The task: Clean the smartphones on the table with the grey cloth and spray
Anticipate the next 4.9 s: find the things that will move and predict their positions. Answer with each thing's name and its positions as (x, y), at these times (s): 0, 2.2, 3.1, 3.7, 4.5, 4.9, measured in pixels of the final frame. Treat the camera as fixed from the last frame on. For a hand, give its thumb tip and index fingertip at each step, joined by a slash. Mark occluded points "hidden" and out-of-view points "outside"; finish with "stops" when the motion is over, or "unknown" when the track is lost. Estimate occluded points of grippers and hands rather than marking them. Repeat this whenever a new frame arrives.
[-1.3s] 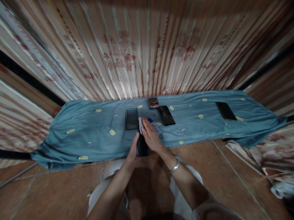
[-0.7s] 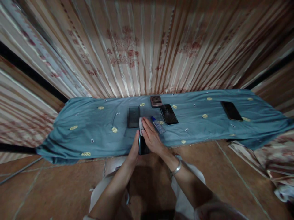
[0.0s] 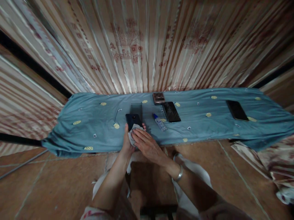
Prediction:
dark blue smartphone: (133, 124) (150, 140) (143, 131) (134, 126) (137, 127) (146, 127)
grey cloth: (134, 134) (151, 121) (149, 125) (144, 134) (148, 130) (149, 130)
left hand: (128, 125)/(141, 123) (147, 130)/(155, 134) (137, 125)/(146, 124) (127, 122)/(140, 121) (129, 122)/(142, 123) (139, 125)/(141, 121)
right hand: (136, 143)/(129, 135) (153, 124)/(150, 116) (150, 127)/(146, 121) (145, 135)/(144, 140) (150, 128)/(146, 132) (145, 131)/(145, 135)

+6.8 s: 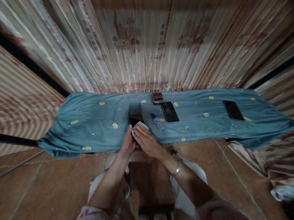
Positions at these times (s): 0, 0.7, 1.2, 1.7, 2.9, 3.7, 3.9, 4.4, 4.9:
dark blue smartphone: (136, 124) (130, 122) (132, 123) (144, 128) (136, 124) (132, 125) (131, 125) (137, 128) (140, 129)
grey cloth: (139, 128) (139, 128) (146, 132) (152, 127) (146, 140) (148, 136) (149, 132) (149, 130) (150, 127)
left hand: (132, 126)/(137, 126) (124, 123)/(131, 118) (125, 123)/(131, 118) (137, 124)/(144, 122) (129, 122)/(135, 120) (125, 123)/(131, 120) (124, 123)/(130, 120) (130, 123)/(137, 122) (135, 123)/(140, 124)
right hand: (136, 138)/(132, 130) (141, 137)/(134, 130) (146, 129)/(143, 126) (152, 124)/(149, 125) (149, 133)/(146, 136) (149, 130)/(146, 133) (149, 126)/(146, 129) (147, 124)/(146, 130) (149, 122)/(152, 131)

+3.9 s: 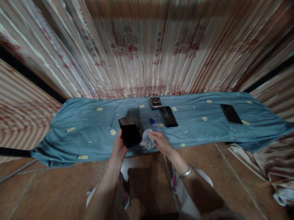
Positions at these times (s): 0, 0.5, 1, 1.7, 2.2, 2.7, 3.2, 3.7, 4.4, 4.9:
dark blue smartphone: (130, 131) (136, 134) (139, 136) (145, 146) (145, 144) (143, 148) (142, 142) (136, 136) stops
grey cloth: (148, 139) (148, 137) (149, 133) (146, 126) (147, 126) (142, 131) (148, 128) (144, 133) (142, 136) (144, 135)
left hand: (123, 130)/(129, 127) (129, 130)/(136, 128) (134, 129)/(139, 131) (143, 137)/(146, 141) (143, 137)/(146, 141) (143, 137)/(143, 143) (139, 134)/(142, 138) (131, 131)/(136, 132) (126, 131)/(133, 130) (129, 130)/(134, 130)
right hand: (148, 133)/(145, 136) (147, 131)/(145, 137) (148, 129)/(151, 138) (147, 131)/(143, 124) (148, 130)/(144, 124) (144, 135)/(139, 129) (150, 130)/(145, 123) (145, 134)/(141, 126) (143, 138)/(137, 130) (145, 137)/(140, 129)

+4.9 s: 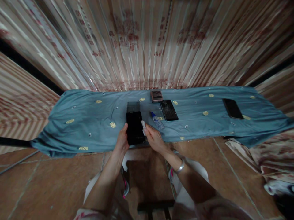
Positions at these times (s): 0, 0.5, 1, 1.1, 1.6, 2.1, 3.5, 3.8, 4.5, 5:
dark blue smartphone: (135, 128) (127, 125) (140, 131) (141, 132) (136, 129) (129, 125) (134, 127) (132, 125) (131, 123) (139, 125)
grey cloth: (144, 128) (139, 136) (148, 124) (150, 122) (145, 127) (141, 136) (152, 127) (149, 133) (154, 129) (158, 127)
left hand: (128, 123)/(134, 123) (120, 121)/(126, 120) (134, 125)/(139, 125) (136, 126)/(141, 126) (130, 124)/(135, 124) (121, 122)/(127, 121) (116, 124)/(127, 120) (115, 123)/(125, 120) (114, 121)/(123, 118) (121, 122)/(133, 122)
right hand: (145, 129)/(139, 121) (140, 138)/(134, 129) (149, 126)/(144, 119) (151, 124)/(146, 118) (146, 129)/(141, 122) (140, 138)/(137, 130) (150, 124)/(149, 125) (148, 126)/(148, 131) unknown

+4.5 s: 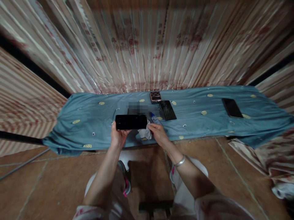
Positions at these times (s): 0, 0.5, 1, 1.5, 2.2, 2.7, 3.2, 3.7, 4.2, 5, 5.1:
dark blue smartphone: (131, 122) (139, 124) (139, 135) (137, 133) (132, 128) (139, 130) (134, 129) (129, 126) (137, 130) (132, 128) (131, 127)
grey cloth: (153, 128) (156, 126) (153, 125) (149, 124) (143, 133) (149, 125) (144, 132) (139, 140) (148, 129) (142, 137) (140, 139)
left hand: (116, 121)/(124, 118) (122, 122)/(133, 121) (132, 130)/(138, 130) (132, 129)/(134, 132) (128, 125)/(129, 129) (134, 128)/(137, 131) (129, 127)/(132, 130) (125, 124)/(126, 127) (133, 128)/(134, 132) (128, 126)/(129, 129) (127, 125)/(128, 128)

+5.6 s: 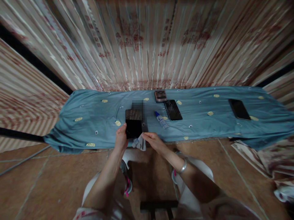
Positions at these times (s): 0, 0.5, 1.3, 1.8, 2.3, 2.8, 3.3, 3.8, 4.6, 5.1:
dark blue smartphone: (134, 124) (135, 121) (139, 127) (137, 126) (136, 124) (141, 126) (144, 125) (144, 122) (142, 119) (145, 116)
grey cloth: (140, 142) (147, 133) (157, 128) (152, 132) (151, 133) (157, 128) (157, 125) (152, 129) (145, 134) (152, 127)
left hand: (129, 122)/(130, 125) (125, 121)/(129, 124) (122, 124)/(135, 121) (121, 123)/(131, 119) (120, 122)/(128, 119) (126, 124)/(132, 122) (131, 126)/(135, 123) (134, 127)/(135, 123) (133, 124)/(133, 120) (138, 125)/(138, 118)
right hand: (141, 134)/(141, 142) (149, 126)/(147, 130) (154, 120)/(151, 122) (153, 121)/(150, 126) (153, 121)/(151, 127) (157, 117)/(156, 122) (159, 114)/(157, 121) (153, 119)/(151, 128) (146, 126)/(149, 136) (150, 121)/(151, 128)

